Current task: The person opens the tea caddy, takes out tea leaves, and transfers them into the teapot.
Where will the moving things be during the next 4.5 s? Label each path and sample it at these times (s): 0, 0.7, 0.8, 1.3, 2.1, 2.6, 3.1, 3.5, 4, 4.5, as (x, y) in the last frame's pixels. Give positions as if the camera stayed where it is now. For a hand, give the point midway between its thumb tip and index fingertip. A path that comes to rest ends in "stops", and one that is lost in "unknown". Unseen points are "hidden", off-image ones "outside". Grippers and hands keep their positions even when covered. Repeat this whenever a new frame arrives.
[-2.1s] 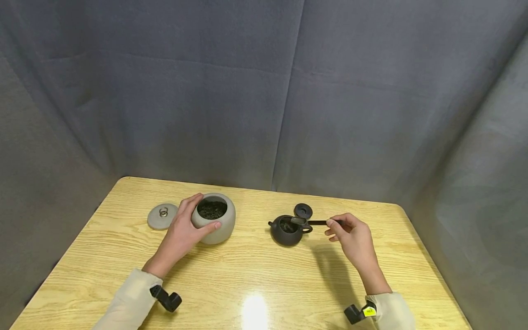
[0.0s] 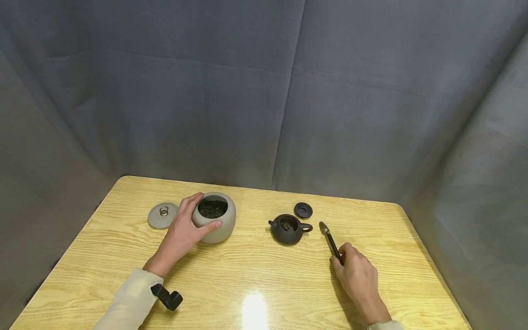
small black teapot lid: (303, 210) (303, 210) (303, 210) (303, 210) (303, 210) (303, 210) (303, 209) (306, 208) (296, 215) (286, 223)
right hand: (333, 251) (333, 252) (334, 251) (332, 242) (314, 214) (303, 201) (303, 205) (305, 204) (295, 211) (288, 217)

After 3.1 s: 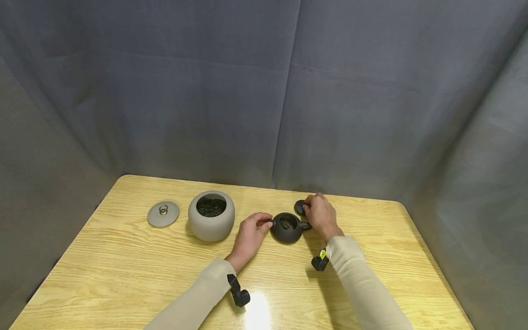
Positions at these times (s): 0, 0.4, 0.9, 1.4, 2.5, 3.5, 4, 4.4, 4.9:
small black teapot lid: (303, 208) (306, 207) (295, 214) (285, 221) stops
left hand: (273, 216) (273, 217) (272, 217) (272, 217) (272, 216) (265, 233) (244, 246) (226, 242) (192, 226)
right hand: (303, 204) (305, 203) (295, 209) (287, 216) (287, 217) (280, 221) (258, 225) (244, 218) (228, 210)

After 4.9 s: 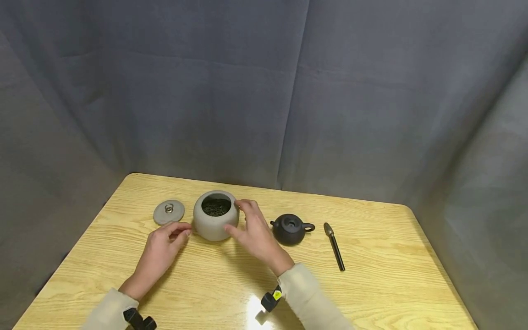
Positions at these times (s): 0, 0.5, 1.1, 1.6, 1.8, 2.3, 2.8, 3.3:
grey tea caddy lid with metal ring: (169, 212) (169, 212) (169, 213) (169, 212) (169, 213) (169, 213) (168, 207) (179, 195)
left hand: (196, 225) (172, 205) (178, 201) (176, 203) (177, 205) (177, 204) (176, 196) (185, 186)

